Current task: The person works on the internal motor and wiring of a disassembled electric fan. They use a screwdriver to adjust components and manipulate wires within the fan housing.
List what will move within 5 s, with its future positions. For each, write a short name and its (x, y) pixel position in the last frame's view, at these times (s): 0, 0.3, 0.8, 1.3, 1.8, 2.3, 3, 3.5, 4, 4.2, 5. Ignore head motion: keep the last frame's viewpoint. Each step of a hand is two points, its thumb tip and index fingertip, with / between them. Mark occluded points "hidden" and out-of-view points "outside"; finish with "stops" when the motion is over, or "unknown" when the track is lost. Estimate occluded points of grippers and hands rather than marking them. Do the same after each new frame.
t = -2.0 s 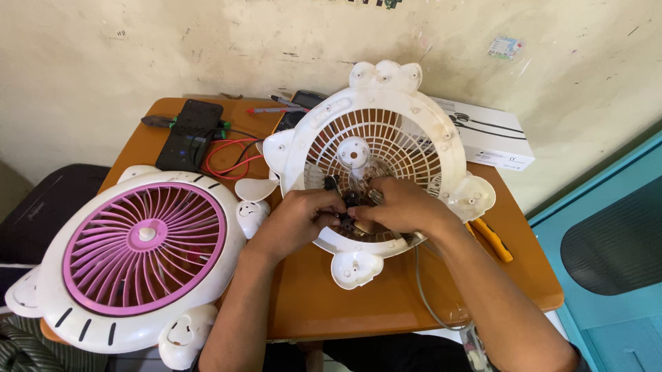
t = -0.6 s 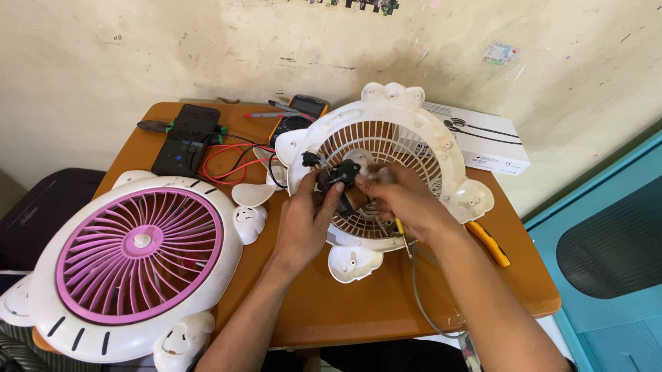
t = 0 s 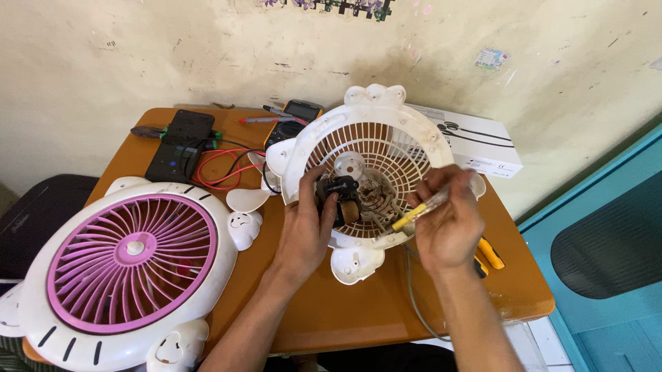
white fan rear housing with grille: (368, 174) (370, 174) (371, 171) (371, 171) (371, 171) (371, 171) (366, 171) (360, 165) (357, 159) stops
black fan motor with copper coil: (340, 199) (345, 199) (342, 199) (344, 201) (345, 203) (345, 204) (350, 204) (350, 210) (353, 204) (351, 212) (349, 217)
clear and yellow screwdriver: (422, 209) (413, 196) (398, 222) (398, 220) (397, 220) (407, 217) (378, 198) (370, 203) (379, 191) (372, 197) (410, 206)
left hand: (335, 196)/(323, 168) (336, 201)/(337, 180) (331, 199)/(335, 181) (333, 203)/(338, 184) (334, 202)/(339, 185) (334, 202)/(341, 188) (333, 204)/(331, 196) (320, 195)/(310, 180) (309, 170)/(345, 182) (351, 184)/(362, 184) (345, 216)/(339, 190)
right hand: (463, 170)/(435, 179) (450, 193)/(441, 187) (395, 226)/(432, 223) (396, 226)/(429, 222) (396, 226)/(428, 220) (415, 223)/(443, 215) (347, 221)/(359, 177) (344, 215)/(355, 185) (352, 201)/(356, 185) (344, 213)/(351, 183) (406, 211)/(431, 193)

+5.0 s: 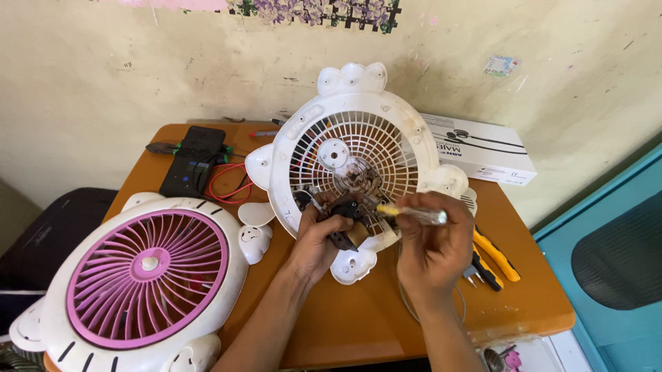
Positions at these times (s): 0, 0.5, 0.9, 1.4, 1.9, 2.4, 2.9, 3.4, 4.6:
white fan rear housing with grille: (354, 167) (352, 168) (352, 168) (346, 163) (339, 164) (344, 164) stops
clear and yellow screwdriver: (403, 212) (394, 215) (382, 215) (365, 204) (352, 199) (357, 201) (352, 206) (348, 199) (348, 193)
left hand: (343, 223)/(338, 197) (342, 231)/(355, 198) (337, 226)/(350, 198) (320, 194)/(335, 198) (330, 195)/(340, 198) (331, 195)/(347, 199) (331, 194)/(346, 198) (331, 195)/(345, 196) (332, 193)/(342, 195)
right hand: (400, 217)/(425, 198) (399, 221)/(419, 203) (389, 220)/(405, 204) (382, 206)/(387, 190) (364, 194)/(357, 181) (371, 200)/(361, 185) (363, 207)/(357, 200) (345, 196)/(346, 180) (354, 197)/(358, 180)

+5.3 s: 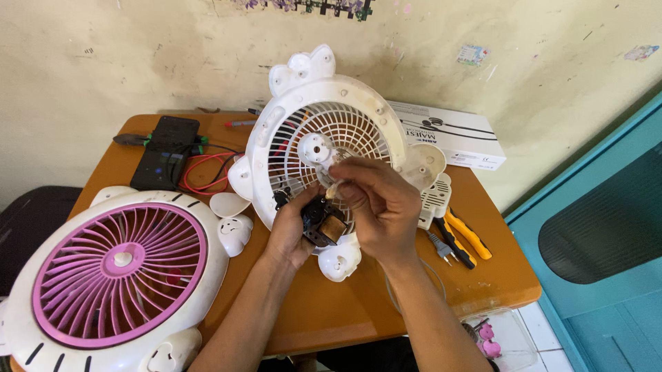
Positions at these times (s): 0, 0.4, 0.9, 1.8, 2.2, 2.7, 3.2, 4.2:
right hand: (338, 190)/(338, 175) (342, 190)/(351, 171) (329, 191)/(336, 174) (333, 195)/(336, 175) (335, 199)/(335, 183) (316, 206)/(323, 181) (318, 211)/(324, 185) (319, 199)/(334, 174)

